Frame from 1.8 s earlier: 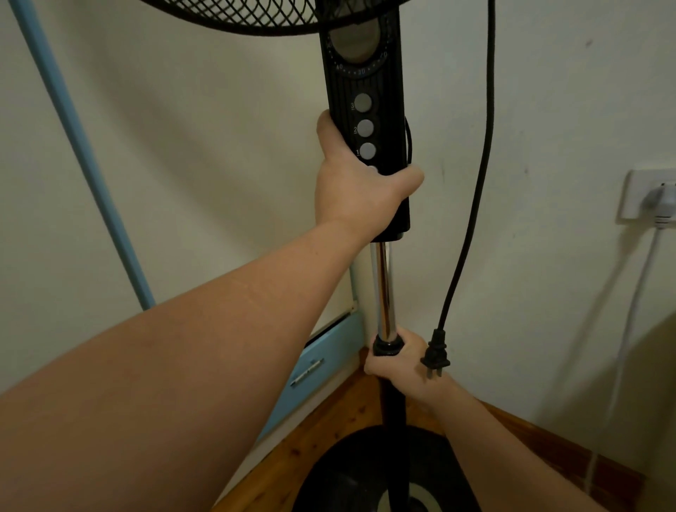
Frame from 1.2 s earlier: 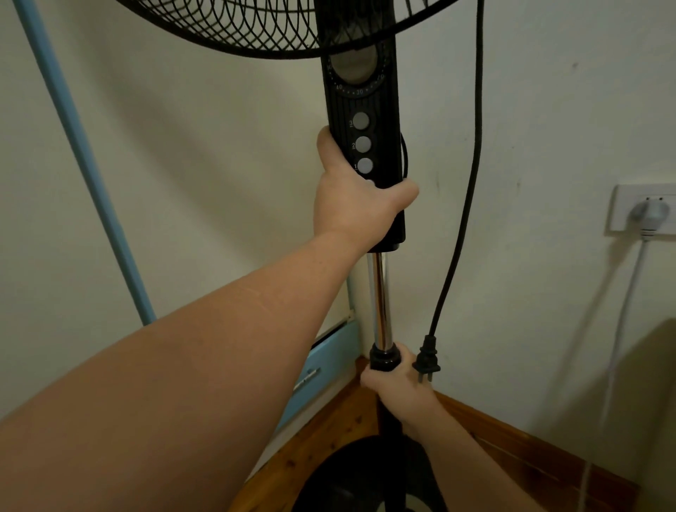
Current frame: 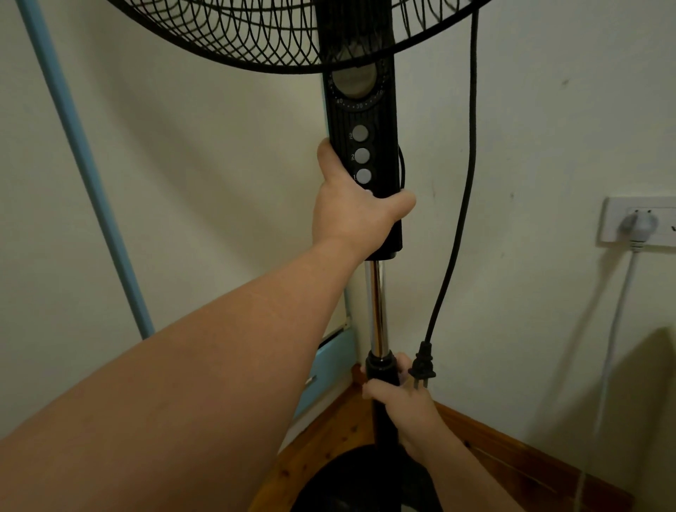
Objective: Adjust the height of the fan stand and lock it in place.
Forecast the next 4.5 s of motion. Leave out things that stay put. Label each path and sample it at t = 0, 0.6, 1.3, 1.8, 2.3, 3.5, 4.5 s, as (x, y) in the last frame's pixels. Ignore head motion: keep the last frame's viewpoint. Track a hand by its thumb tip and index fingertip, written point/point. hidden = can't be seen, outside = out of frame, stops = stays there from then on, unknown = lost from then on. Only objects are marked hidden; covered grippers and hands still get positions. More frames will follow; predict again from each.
right hand: (362, 393)/(367, 368) (351, 377)/(373, 355) (356, 378)/(369, 353) (352, 372)/(367, 357) (358, 380)/(371, 355) (358, 385)/(369, 365) (359, 385)/(369, 369)

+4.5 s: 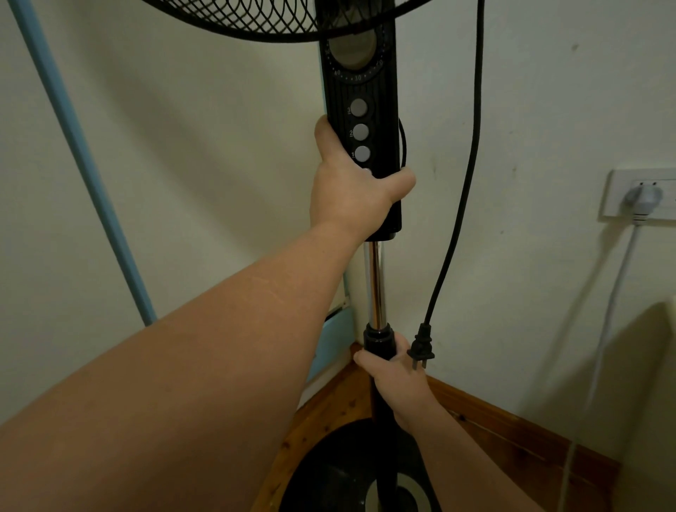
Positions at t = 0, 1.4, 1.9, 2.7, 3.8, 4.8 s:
black pedestal fan: (363, 151) (365, 173) (366, 184) (366, 199) (368, 222) (368, 245)
left hand: (399, 174)/(337, 117) (402, 192)/(342, 140) (404, 204)/(343, 150) (406, 215)/(344, 163) (406, 241)/(348, 189) (407, 267)/(351, 216)

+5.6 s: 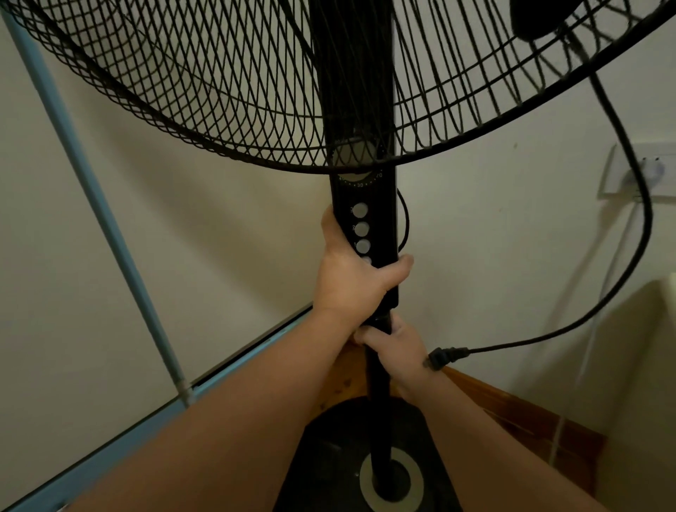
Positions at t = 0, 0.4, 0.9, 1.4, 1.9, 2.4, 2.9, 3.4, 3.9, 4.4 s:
left hand: (406, 257)/(348, 202) (407, 226)/(354, 182) (401, 230)/(351, 186) stops
right hand: (354, 334)/(356, 322) (354, 332)/(357, 321) (353, 332)/(362, 316) (352, 333)/(357, 328) (347, 315)/(361, 301) (402, 376)/(386, 377) (351, 331)/(359, 315) (352, 321)/(363, 318) (350, 333)/(355, 331) (352, 318)/(362, 313)

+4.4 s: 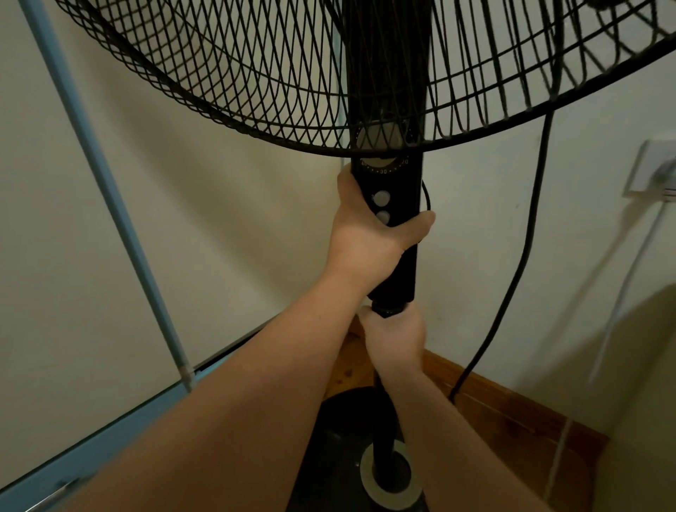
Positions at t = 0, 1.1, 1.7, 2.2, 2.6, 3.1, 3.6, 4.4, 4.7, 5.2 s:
right hand: (363, 310)/(374, 305) (358, 323)/(369, 320) (363, 310)/(375, 306) (363, 330)/(371, 335) (361, 317)/(376, 320) (362, 323)/(369, 322) (360, 329)/(369, 330) (361, 332)/(369, 324) (359, 324)/(370, 318) (366, 312)/(378, 307)

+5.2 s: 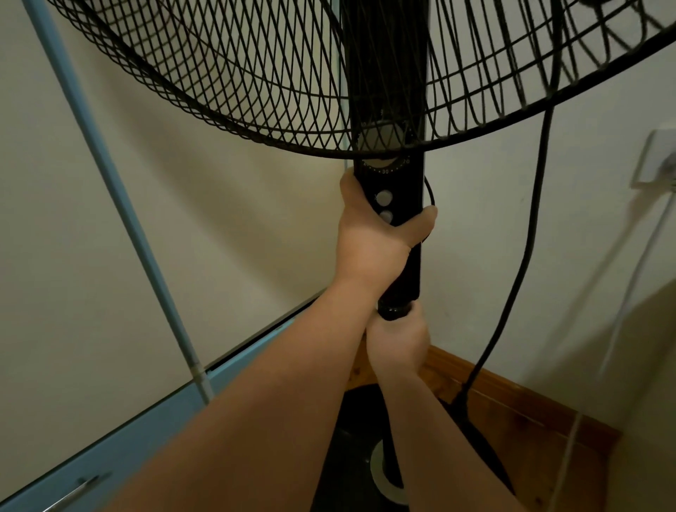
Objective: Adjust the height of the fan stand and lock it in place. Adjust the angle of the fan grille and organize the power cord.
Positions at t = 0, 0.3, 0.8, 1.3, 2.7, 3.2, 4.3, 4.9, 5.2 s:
black pedestal fan: (387, 211) (387, 213) (388, 209) (388, 138) outside outside outside outside outside
left hand: (424, 216)/(375, 176) (426, 217)/(375, 176) (429, 219)/(377, 192) (391, 213)/(389, 220) outside unknown
right hand: (373, 310)/(385, 305) (365, 312)/(383, 300) (398, 274)/(427, 233) (405, 212)/(403, 199) unknown

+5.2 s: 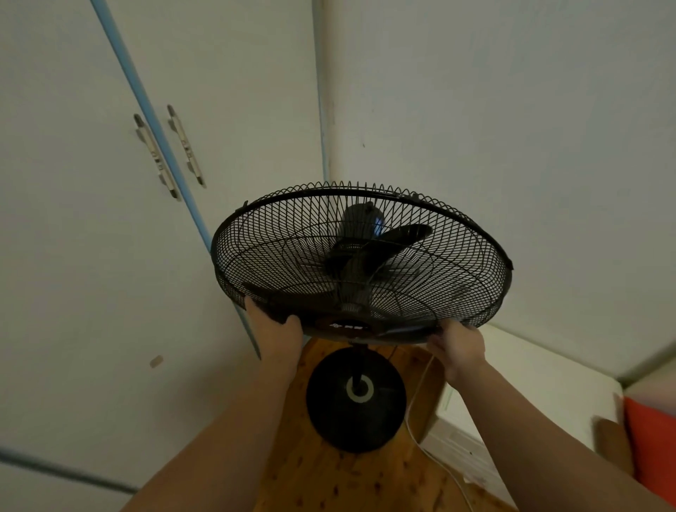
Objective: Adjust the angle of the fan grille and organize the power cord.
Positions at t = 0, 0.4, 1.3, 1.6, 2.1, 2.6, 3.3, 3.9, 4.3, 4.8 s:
black pedestal fan: (357, 291) (357, 292) (366, 303) stops
black power cord with plug: (394, 352) (394, 352) hidden hidden hidden hidden hidden (398, 254) (376, 232) (339, 183)
left hand: (292, 317)/(249, 290) (324, 333)/(281, 307) (405, 298)/(400, 261) (408, 154)/(426, 125) (416, 134)/(410, 143) (383, 194)/(378, 184) (374, 216)/(373, 200) (353, 199)/(362, 211) (332, 208)/(322, 211) (345, 169)/(341, 173)
right hand: (442, 324)/(443, 319) (448, 328)/(445, 329) (498, 286)/(505, 272) (479, 124)/(474, 114) (407, 115)/(402, 130) (389, 236)/(394, 247) (384, 272)/(383, 281) (378, 205)/(386, 213) (345, 177)/(353, 186) (372, 157)/(368, 164)

